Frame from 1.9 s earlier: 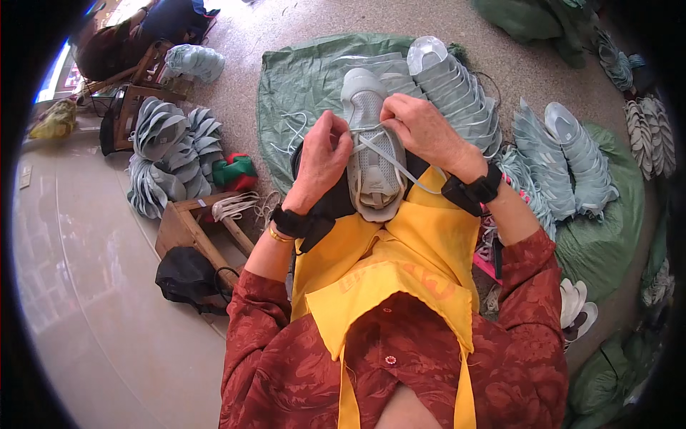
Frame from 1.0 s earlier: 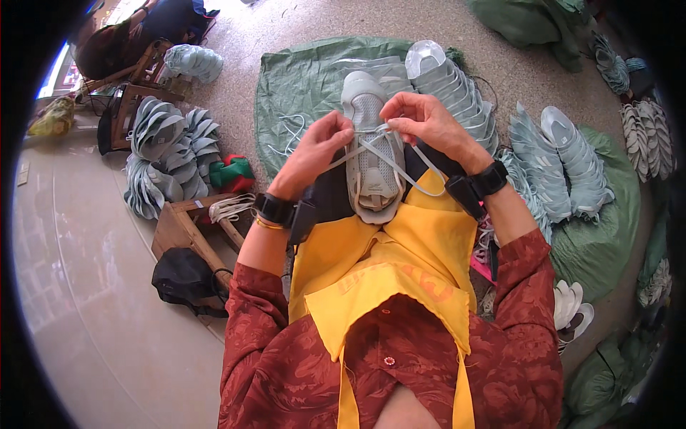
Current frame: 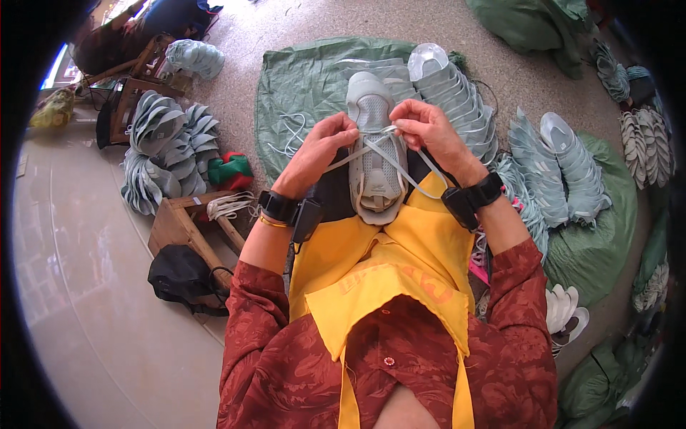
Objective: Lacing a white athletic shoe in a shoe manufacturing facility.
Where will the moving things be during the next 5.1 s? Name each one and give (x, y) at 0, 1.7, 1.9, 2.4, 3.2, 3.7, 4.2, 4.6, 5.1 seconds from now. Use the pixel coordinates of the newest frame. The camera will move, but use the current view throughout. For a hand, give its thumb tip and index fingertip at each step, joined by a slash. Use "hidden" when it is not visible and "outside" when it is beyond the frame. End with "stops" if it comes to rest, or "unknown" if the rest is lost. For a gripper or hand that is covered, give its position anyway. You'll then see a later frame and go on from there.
pale flat shoelace: (374, 140) (380, 142) (381, 141) (381, 141) (380, 142) (379, 145) (380, 144) (377, 128) (380, 126)
left hand: (358, 130)/(352, 137) (364, 148)/(357, 140) (362, 153)/(355, 150) (364, 156)/(354, 154) (347, 175)/(337, 170) (340, 176)/(335, 174) (362, 166)/(349, 159) (361, 147)/(353, 137) (369, 133)/(363, 129)
right hand: (395, 120)/(391, 118) (447, 164)/(446, 162) (417, 148)/(420, 139) (400, 126)/(400, 126) (397, 127)/(397, 129) (399, 153)/(402, 142) (398, 151)/(403, 139) (398, 136)/(403, 127) (393, 125)/(392, 120)

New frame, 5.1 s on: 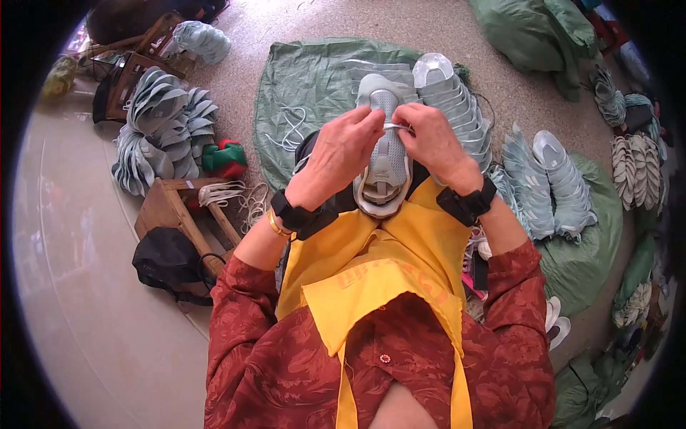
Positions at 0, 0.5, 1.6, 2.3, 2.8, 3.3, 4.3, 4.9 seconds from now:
pale flat shoelace: (390, 125) (381, 128) (376, 128) (379, 129) stops
left hand: (380, 130)/(375, 125) (357, 153)/(354, 149) (352, 141)/(347, 137) (261, 154)/(256, 151) (165, 163)/(162, 164) (133, 169)/(133, 170) (323, 181)/(315, 182) (350, 153)/(344, 150)
right hand: (401, 126)/(400, 121) (393, 132)/(398, 125) (405, 128)/(403, 126) (516, 179)/(515, 173) (562, 211)/(561, 205) (566, 218)/(564, 211) (444, 169)/(436, 163) (413, 129)/(408, 118)

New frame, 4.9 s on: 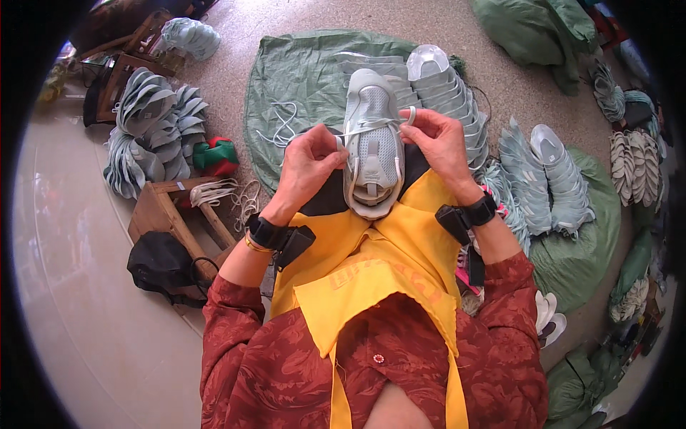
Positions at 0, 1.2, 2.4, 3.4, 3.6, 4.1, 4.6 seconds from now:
left hand: (340, 151)/(334, 149) (343, 123)/(335, 123) (352, 130)/(343, 128) (356, 141)/(354, 129) (357, 142)/(355, 131) (359, 139)/(357, 130) (357, 135)/(353, 129)
right hand: (406, 126)/(401, 114) (398, 126)/(397, 122) (397, 138)/(403, 129) (406, 143)/(398, 133) (404, 147)/(399, 138) (410, 138)/(404, 133) (370, 136)/(371, 133)

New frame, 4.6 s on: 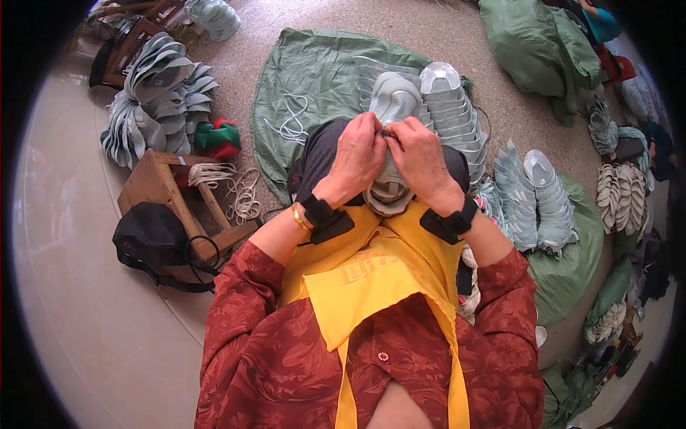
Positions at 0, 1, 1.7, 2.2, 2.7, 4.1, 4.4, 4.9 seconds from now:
pale grey-white athletic shoe: (391, 142) (420, 157) (403, 146) (390, 146) (394, 145) stops
pale flat shoelace: (386, 129) (416, 125) (406, 136) (393, 136) (398, 135) stops
left hand: (379, 134)/(375, 127) (401, 144)/(404, 129) (334, 111)/(329, 120) (197, 121)/(198, 132) (373, 143)/(367, 139) (360, 148)/(357, 147) (362, 162)/(358, 157) (369, 157)/(364, 149)
right hand: (391, 136)/(393, 133) (459, 118)/(445, 118) (509, 150)/(504, 159) (551, 216)/(550, 219) (425, 153)/(425, 139) (453, 140)/(454, 134) (451, 147)/(452, 141) (447, 158)/(449, 153)

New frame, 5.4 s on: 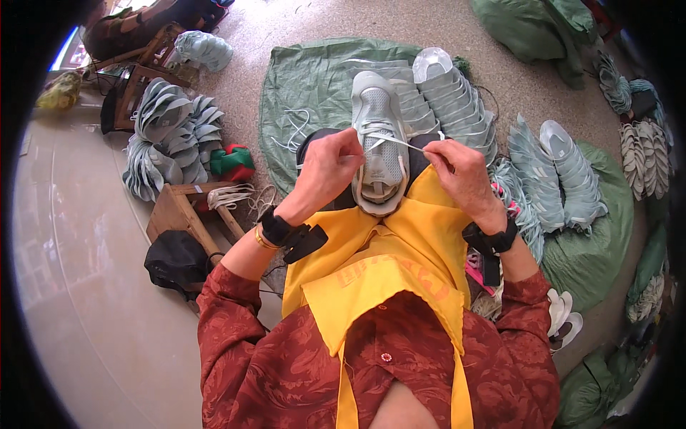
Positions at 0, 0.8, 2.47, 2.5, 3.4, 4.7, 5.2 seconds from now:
left hand: (360, 158)/(354, 155) (221, 165)/(216, 166) (321, 180)/(313, 182) (323, 177)/(315, 178) (351, 154)/(343, 154) (358, 144)/(347, 140) (356, 143)/(338, 145)
right hand: (432, 155)/(431, 149) (543, 173)/(542, 167) (424, 156)/(422, 157) (418, 153)/(416, 153) (409, 142)/(409, 140) (411, 141)/(411, 139) (411, 142)/(419, 136)

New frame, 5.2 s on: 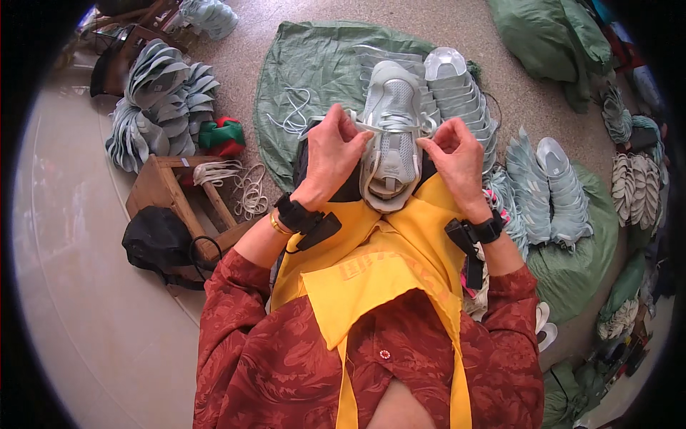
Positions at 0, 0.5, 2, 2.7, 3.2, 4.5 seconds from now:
pale flat shoelace: (393, 125) (395, 125) (391, 122) (409, 136) (413, 125) (394, 132)
left hand: (367, 133)/(349, 132) (377, 139)/(364, 135) (373, 142)/(370, 131) (377, 137)/(372, 131) (395, 137)/(392, 139) (372, 135)/(366, 132)
right hand: (424, 140)/(433, 136) (424, 147)/(427, 136) (398, 150)/(400, 147) (473, 141)/(473, 150) (467, 95)/(457, 115) (418, 131)/(422, 131)

